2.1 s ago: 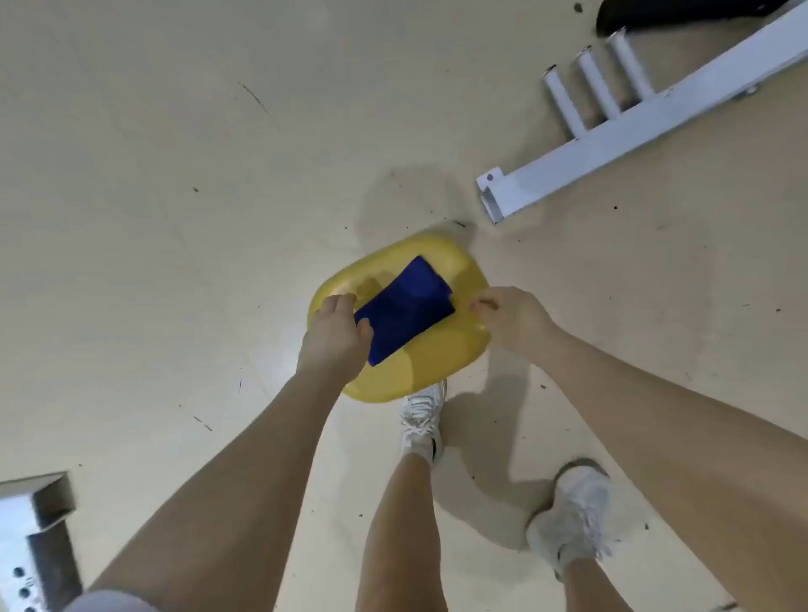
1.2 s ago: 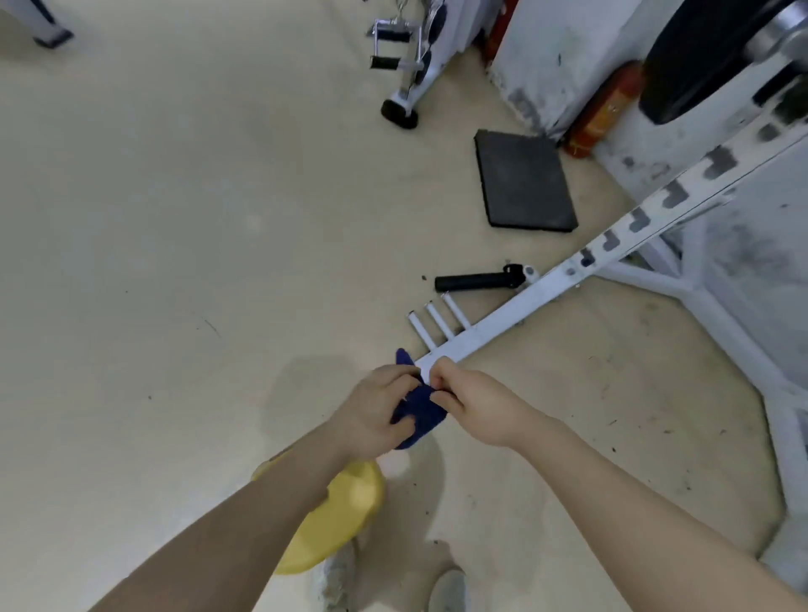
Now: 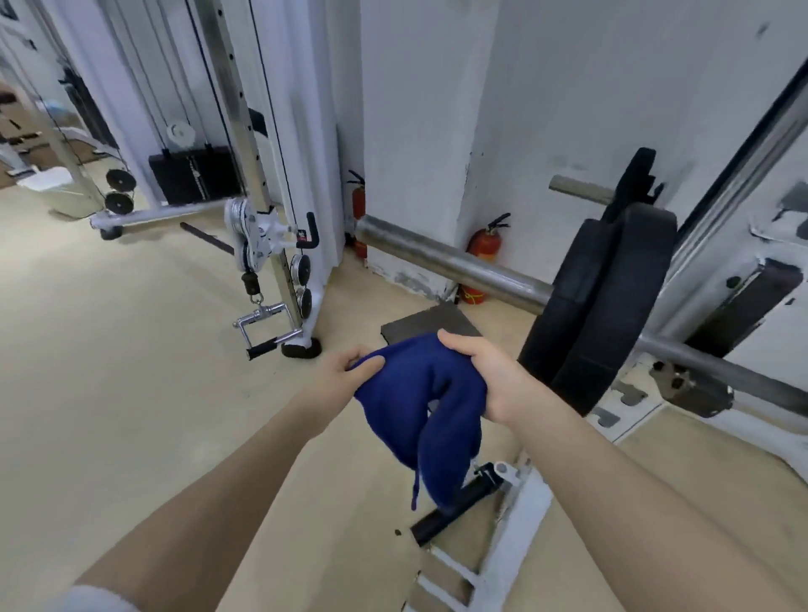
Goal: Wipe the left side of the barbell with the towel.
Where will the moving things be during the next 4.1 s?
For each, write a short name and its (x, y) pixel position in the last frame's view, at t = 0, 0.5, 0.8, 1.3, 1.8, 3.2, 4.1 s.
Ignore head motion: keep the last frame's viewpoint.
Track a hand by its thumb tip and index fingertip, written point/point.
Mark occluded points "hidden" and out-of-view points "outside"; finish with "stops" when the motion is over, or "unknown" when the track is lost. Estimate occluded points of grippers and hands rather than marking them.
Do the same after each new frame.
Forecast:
blue towel: (424, 401) (414, 203) (403, 227) (375, 228) (377, 240) (462, 262) (472, 287)
left hand: (380, 357)/(383, 374) (344, 243)/(359, 225) (364, 227)/(378, 206) (373, 211)/(390, 214) (381, 218)/(389, 227) (429, 253)/(440, 236) (422, 255)/(445, 227)
right hand: (432, 336)/(421, 352) (432, 156)/(439, 151) (365, 221)/(373, 211) (378, 212)/(394, 235) (385, 203)/(394, 239) (431, 248)/(448, 253) (495, 246)/(503, 279)

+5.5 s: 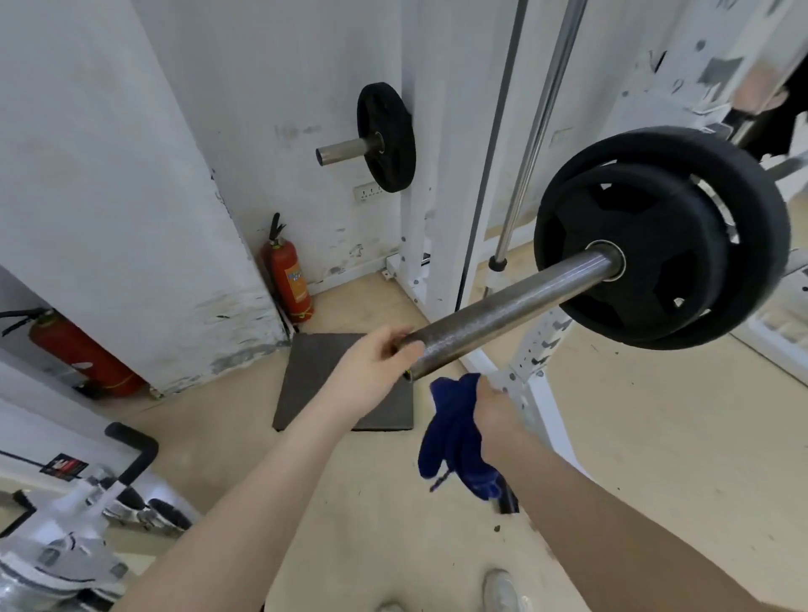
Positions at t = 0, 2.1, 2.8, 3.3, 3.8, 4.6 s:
blue towel: (457, 435) (536, 316) (528, 341) (546, 321) (409, 402) (547, 304)
left hand: (419, 342)/(415, 322) (525, 303)/(503, 263) (530, 307)/(508, 273) (520, 301)/(503, 278) (401, 423)/(400, 394) (503, 357)/(497, 302)
right hand: (480, 381)/(468, 400) (540, 299)/(519, 296) (541, 312)/(523, 304) (561, 313)/(567, 309) (418, 378)/(403, 383) (532, 308)/(513, 283)

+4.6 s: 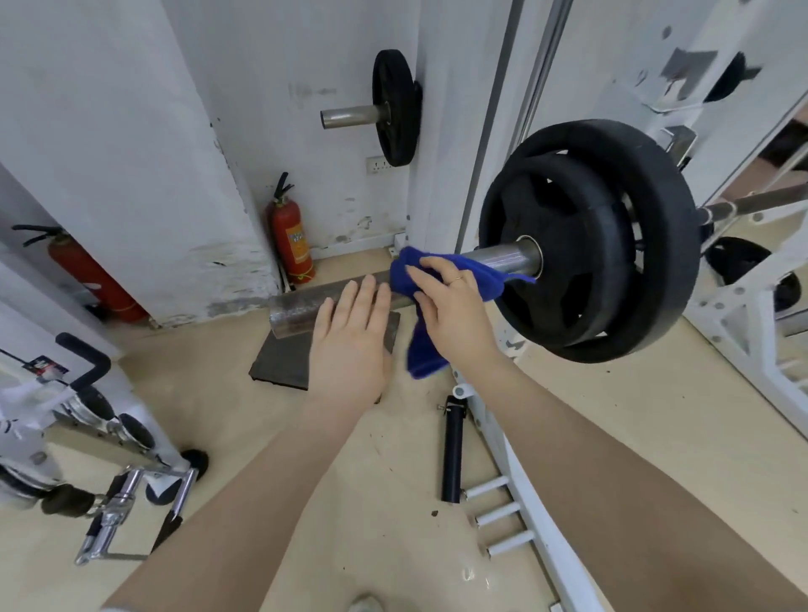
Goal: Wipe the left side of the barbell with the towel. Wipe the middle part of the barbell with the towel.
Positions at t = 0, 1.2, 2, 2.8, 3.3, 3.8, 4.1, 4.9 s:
blue towel: (442, 288) (732, 226) (619, 245) (615, 259) (756, 157) (654, 213) (678, 210) (688, 222)
left hand: (377, 330)/(379, 275) (720, 212)/(678, 174) (704, 187)/(647, 154) (669, 196)/(658, 142) (666, 205)/(650, 160) (648, 244)/(645, 198) (635, 250)/(634, 206) (657, 244)/(664, 199)
right hand: (424, 290)/(411, 261) (777, 191)/(775, 168) (614, 254)/(611, 234) (619, 222)/(606, 203) (782, 130)/(764, 118) (669, 236)/(664, 214) (688, 219)/(675, 210) (701, 233)/(678, 206)

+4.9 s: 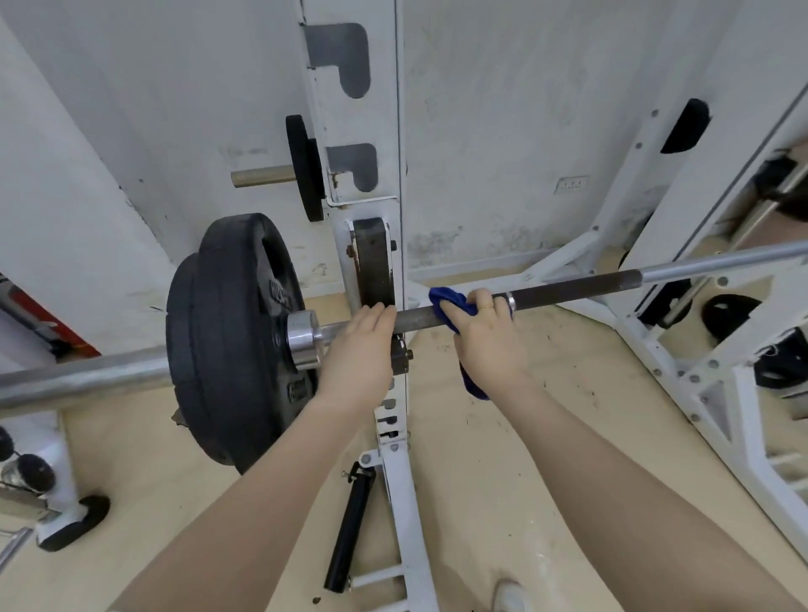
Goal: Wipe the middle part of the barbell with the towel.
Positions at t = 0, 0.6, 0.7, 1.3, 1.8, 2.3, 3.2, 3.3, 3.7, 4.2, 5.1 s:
blue towel: (456, 315) (547, 301) (561, 299) (539, 371) (524, 285) (513, 320) (605, 312) (592, 311) (593, 335) (518, 286) (636, 266)
left hand: (371, 347)/(390, 294) (514, 326)/(518, 283) (505, 339)/(511, 300) (488, 318)/(488, 299) (494, 308)/(491, 304) (491, 304)/(493, 301) (518, 301)/(527, 287) (517, 301)/(526, 288) (521, 286)/(527, 275) (485, 292)/(482, 311) (603, 273)/(602, 254)
right hand: (469, 329)/(446, 297) (547, 311)/(536, 276) (566, 314)/(549, 279) (547, 325)/(531, 319) (543, 260)/(552, 287) (520, 295)/(514, 296) (607, 295)/(621, 298) (609, 296)/(600, 290) (586, 304)/(580, 313) (507, 294)/(510, 290) (621, 262)/(613, 264)

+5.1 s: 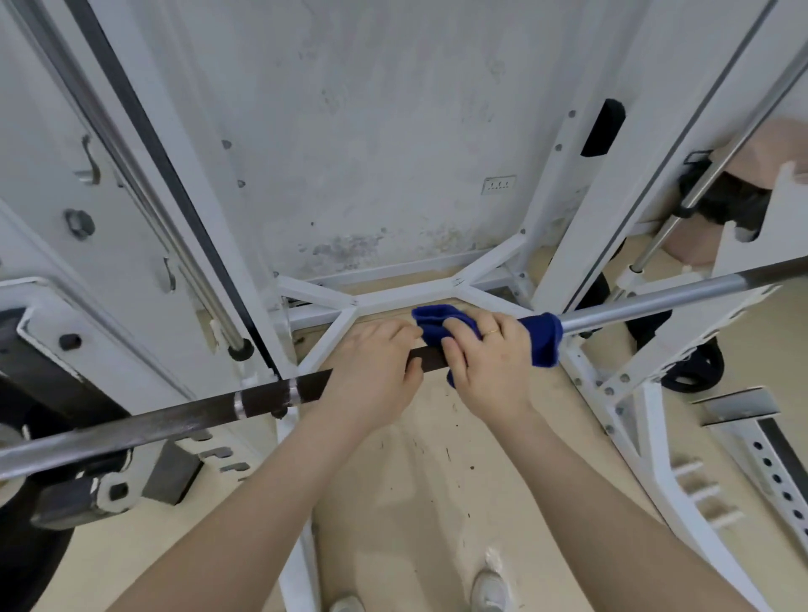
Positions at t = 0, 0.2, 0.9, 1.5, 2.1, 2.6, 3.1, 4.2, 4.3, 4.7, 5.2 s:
blue towel: (473, 331) (507, 324) (552, 314) (527, 325) (552, 315) (572, 311) (586, 306) (661, 292) (676, 289) (662, 286) (722, 267)
left hand: (419, 350)/(426, 321) (455, 339)/(454, 303) (483, 349)/(465, 337) (510, 344)/(501, 319) (505, 346)/(496, 325) (510, 339)/(502, 324) (566, 335)/(563, 295) (654, 304)/(624, 296) (663, 299)/(622, 298) (667, 297)/(629, 299) (657, 300)/(627, 302)
right hand: (452, 329)/(453, 324) (509, 313)/(510, 314) (561, 305)/(559, 309) (543, 347)/(527, 327) (561, 336)/(548, 303) (570, 335)/(572, 304) (592, 337)/(593, 304) (663, 314)/(652, 285) (682, 309)/(667, 279) (673, 291)/(651, 282) (742, 264)/(727, 249)

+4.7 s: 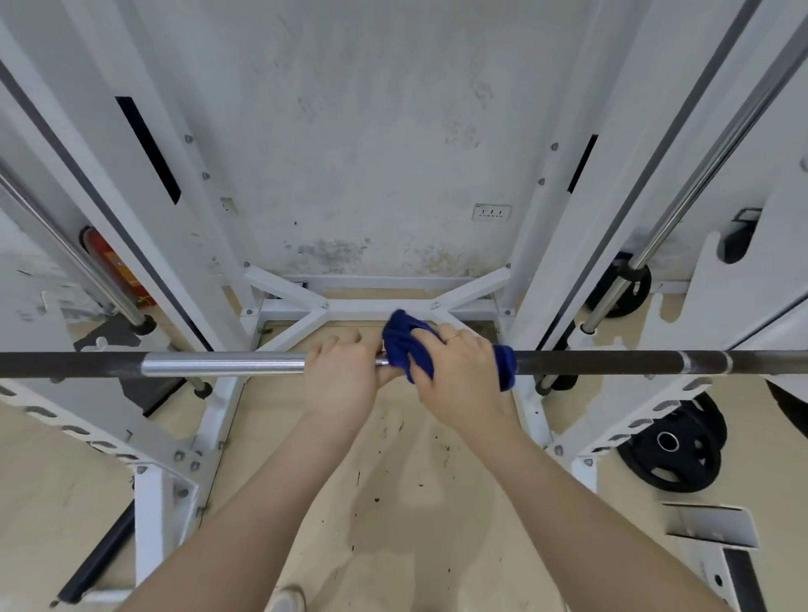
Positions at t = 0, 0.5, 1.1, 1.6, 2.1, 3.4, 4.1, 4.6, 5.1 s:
blue towel: (417, 346) (523, 341) (533, 338) (541, 338) (570, 333) (552, 339) (669, 339) (605, 344) (560, 354)
left hand: (408, 360)/(374, 353) (399, 361)/(375, 355) (499, 360)/(492, 344) (498, 355)/(490, 343) (499, 359)/(490, 348) (544, 372)/(543, 333) (536, 395)/(561, 364) (503, 374)/(509, 350) (485, 365)/(482, 352)
right hand: (413, 354)/(417, 340) (542, 342)/(539, 320) (536, 363)/(523, 342) (548, 357)/(549, 341) (571, 351)/(575, 330) (571, 372)/(560, 353) (683, 366)/(669, 337) (623, 374)/(614, 340) (562, 346)/(554, 326)

